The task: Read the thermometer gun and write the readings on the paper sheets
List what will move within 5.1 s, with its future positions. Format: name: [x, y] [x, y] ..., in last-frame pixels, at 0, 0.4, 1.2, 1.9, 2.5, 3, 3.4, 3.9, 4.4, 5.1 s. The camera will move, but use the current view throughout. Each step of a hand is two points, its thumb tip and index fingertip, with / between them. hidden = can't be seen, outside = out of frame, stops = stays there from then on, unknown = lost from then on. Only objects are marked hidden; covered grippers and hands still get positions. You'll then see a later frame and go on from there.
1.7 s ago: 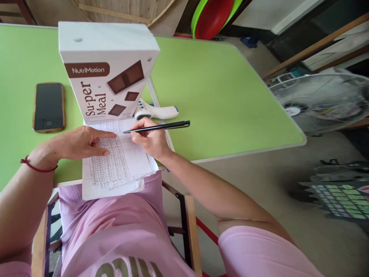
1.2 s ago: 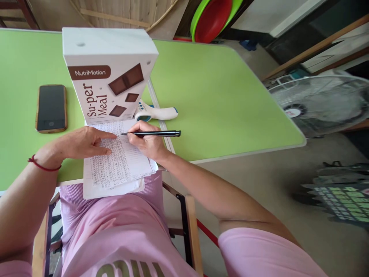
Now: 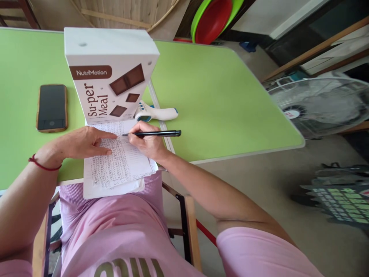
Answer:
white NutriMotion meal box: [110, 78] [110, 78] [110, 78] [110, 78] [110, 78] [110, 78] [109, 80] [109, 81] [104, 74] [127, 102]
black pen: [152, 134] [152, 133] [156, 131] [155, 132] [154, 132] [161, 138] [135, 149] [122, 160] stops
white and blue thermometer gun: [155, 113] [155, 113] [155, 113] [155, 113] [155, 113] [155, 113] [155, 113] [147, 111] [173, 96] [140, 157]
left hand: [109, 151]/[115, 138] [109, 152]/[116, 138] [110, 152]/[115, 139] [109, 151]/[116, 139] [109, 151]/[116, 139] [109, 137]/[105, 137] unknown
right hand: [130, 135]/[132, 138] [131, 135]/[133, 137] [133, 133]/[135, 136] [133, 132]/[135, 137] [133, 133]/[135, 137] [139, 130]/[137, 130] [151, 136]/[143, 138] [154, 120]/[144, 103] [161, 119]/[165, 104] [125, 175]/[129, 172]

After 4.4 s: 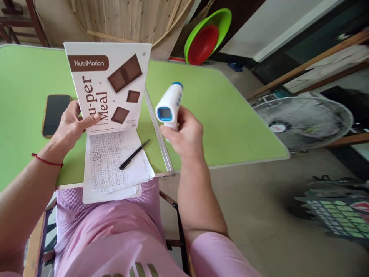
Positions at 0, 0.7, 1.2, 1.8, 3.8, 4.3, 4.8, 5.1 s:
white NutriMotion meal box: [110, 86] [128, 111] [126, 110] [126, 110] [116, 93] stops
black pen: [134, 155] [134, 155] [134, 155] [134, 155] [132, 153] [186, 136] [155, 133] [151, 138]
white and blue thermometer gun: [170, 108] [140, 160] [138, 158] [139, 157] [153, 122] stops
left hand: [103, 117]/[100, 109] [113, 145]/[113, 130] [111, 144]/[107, 130] [113, 144]/[108, 129] unknown
right hand: [159, 127]/[163, 114] [125, 178]/[129, 176] [124, 173]/[131, 179] [124, 172]/[127, 175] [145, 140]/[139, 139] [152, 137]/[154, 137] [131, 138]/[133, 137] [128, 140]/[132, 142]

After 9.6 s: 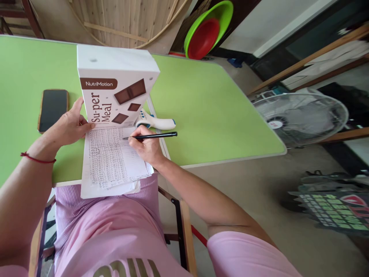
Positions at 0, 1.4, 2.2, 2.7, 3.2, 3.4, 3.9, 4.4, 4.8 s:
white NutriMotion meal box: [116, 89] hidden [124, 111] [127, 109] [128, 109] [126, 108] [108, 84] [108, 91] [107, 91]
black pen: [150, 136] [117, 159] [117, 159] [117, 159] [117, 159] [117, 159] [117, 159] [117, 159] [128, 151]
white and blue thermometer gun: [154, 122] [192, 121] [141, 156] [140, 158] [139, 158] [139, 158] [156, 126] [148, 121] [157, 123]
right hand: [130, 138]/[133, 141] [167, 138]/[168, 131] [126, 172]/[125, 171] [125, 173]/[124, 174] [122, 172]/[124, 171] [122, 172]/[124, 170] [149, 141]/[155, 123] [147, 131]/[147, 116] [142, 138]/[136, 134]

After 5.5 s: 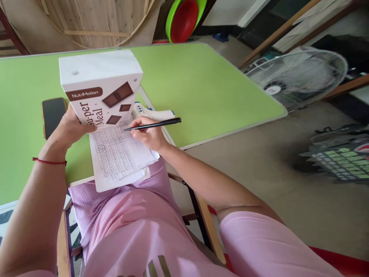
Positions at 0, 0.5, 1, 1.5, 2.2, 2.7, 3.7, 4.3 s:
black pen: [153, 125] [150, 127] [150, 127] [151, 127] [151, 127] [154, 125] [153, 125] [164, 126]
left hand: [98, 129]/[91, 109] [42, 79]/[39, 100] [60, 98]/[44, 107] [64, 99]/[48, 107] [61, 105]/[49, 105] [61, 104]/[48, 105] [65, 102]/[51, 104] [65, 100]/[51, 106]
right hand: [130, 132]/[131, 131] [130, 133]/[131, 135] [130, 134]/[132, 136] [131, 133]/[133, 135] [132, 132]/[134, 135] [135, 131]/[137, 134] [132, 132]/[135, 134] [139, 129]/[139, 130]

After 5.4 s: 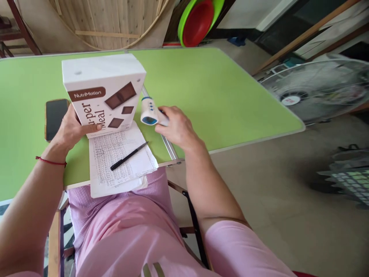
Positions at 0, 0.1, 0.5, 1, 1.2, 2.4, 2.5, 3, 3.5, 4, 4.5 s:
white NutriMotion meal box: [105, 97] [107, 98] [114, 102] [119, 106] [120, 106] [114, 96] [108, 90] [102, 95] [105, 98] stops
black pen: [129, 156] [129, 156] [129, 156] [129, 156] [129, 156] [129, 156] [129, 156] [129, 156] [129, 156] [191, 116] [156, 138]
white and blue thermometer gun: [152, 113] [166, 107] [140, 153] [137, 149] [137, 149] [137, 146] [148, 131] [147, 120] stops
right hand: [155, 127]/[155, 114] [157, 129]/[161, 117] [130, 172]/[130, 170] [129, 165]/[126, 162] [128, 164]/[125, 160] [131, 164]/[130, 159] [139, 154]/[139, 146] [149, 128]/[148, 116] [150, 133]/[143, 126] [148, 136]/[149, 136] [133, 141]/[137, 144]

